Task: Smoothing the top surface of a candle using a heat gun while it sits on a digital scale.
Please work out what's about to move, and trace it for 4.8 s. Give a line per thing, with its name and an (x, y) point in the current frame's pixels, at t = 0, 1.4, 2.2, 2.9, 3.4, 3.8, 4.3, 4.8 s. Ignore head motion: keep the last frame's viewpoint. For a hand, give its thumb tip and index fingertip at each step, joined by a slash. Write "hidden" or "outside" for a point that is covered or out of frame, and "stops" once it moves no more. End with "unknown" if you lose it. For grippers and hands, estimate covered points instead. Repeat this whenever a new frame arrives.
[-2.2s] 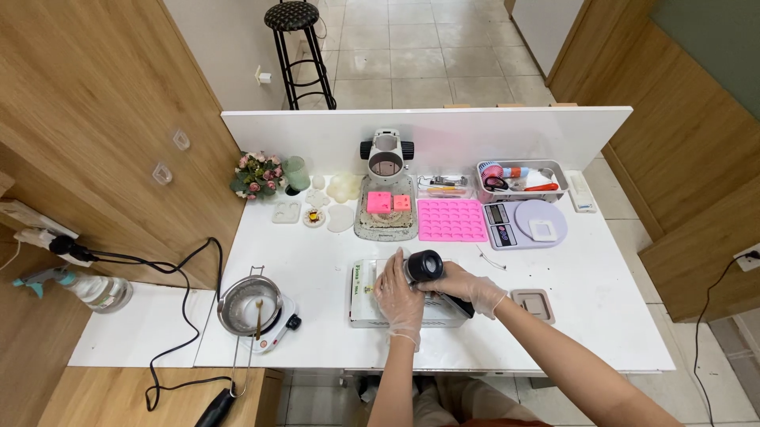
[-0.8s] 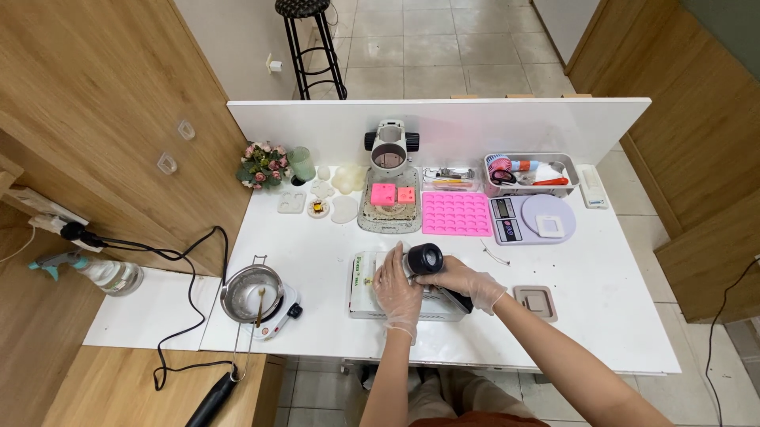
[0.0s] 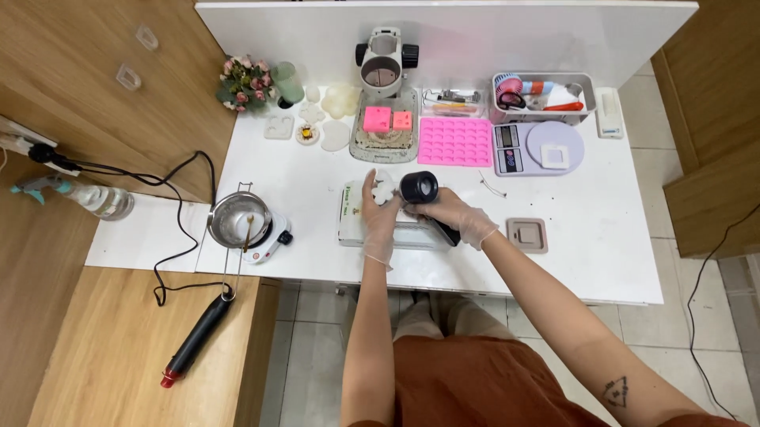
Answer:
left hand: (399, 194)/(372, 170) (387, 188)/(388, 182) (402, 199)/(388, 182) (403, 194)/(393, 178) stops

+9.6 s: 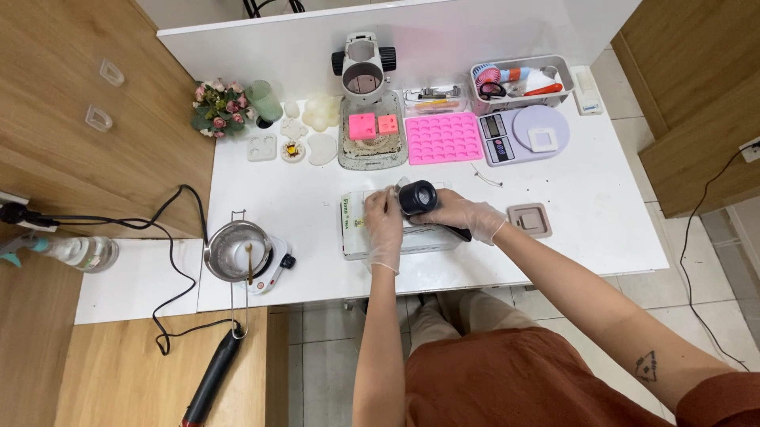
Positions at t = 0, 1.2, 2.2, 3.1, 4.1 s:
left hand: (392, 191)/(391, 186) (354, 291)/(357, 294) (348, 284)/(360, 295) stops
right hand: (415, 224)/(414, 211) (412, 212)/(412, 191) stops

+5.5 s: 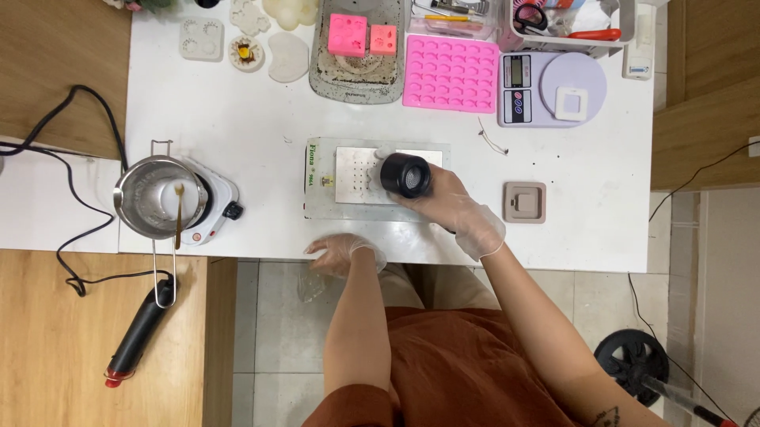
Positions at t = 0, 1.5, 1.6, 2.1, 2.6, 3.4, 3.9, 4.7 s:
black handheld blower (heat gun): (406, 177) (406, 161) stops
left hand: (309, 252)/(321, 258) (397, 188)/(351, 153) (396, 182)/(351, 146) (389, 185)/(378, 138) stops
right hand: (391, 201)/(402, 174) (401, 192)/(397, 165) (400, 191)/(397, 163) stops

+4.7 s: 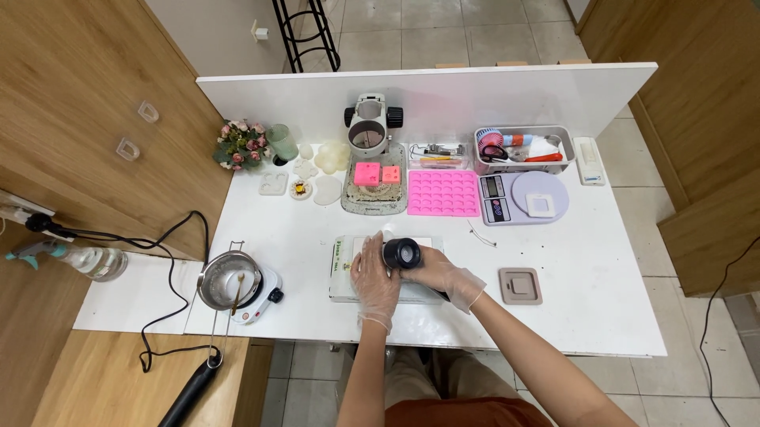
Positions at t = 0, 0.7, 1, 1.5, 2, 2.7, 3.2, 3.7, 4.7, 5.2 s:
black handheld blower (heat gun): (403, 255) (403, 256) (403, 255) (403, 255) (404, 257) (403, 258) (403, 259) (396, 274) (400, 266) (403, 258)
right hand: (399, 276)/(400, 252) (399, 275)/(402, 251) (401, 276)/(401, 255) (399, 277)/(400, 254) (401, 278)/(402, 259) (400, 279)/(400, 256) (402, 278)/(398, 258) (396, 282)/(397, 267) (400, 280)/(402, 259) (402, 280)/(396, 255)

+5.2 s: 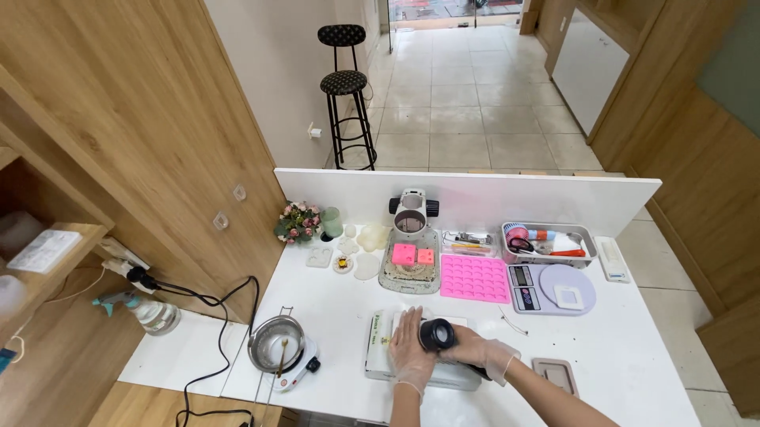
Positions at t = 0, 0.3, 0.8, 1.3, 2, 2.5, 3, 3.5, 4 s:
black handheld blower (heat gun): (438, 336) (442, 336) (444, 332) (439, 340) (436, 333) (424, 344) stops
left hand: (435, 350)/(417, 307) (439, 354)/(419, 309) outside outside outside/(375, 424) (423, 375)/(384, 332) (426, 361)/(397, 316) (428, 359)/(391, 321) (424, 363)/(386, 321)
right hand: (437, 357)/(431, 332) (440, 362)/(435, 338) (439, 358)/(438, 339) (431, 366)/(431, 345) (427, 355)/(429, 338) (421, 363)/(426, 341) (421, 358)/(425, 338) (421, 360)/(424, 337) (419, 365)/(427, 340)

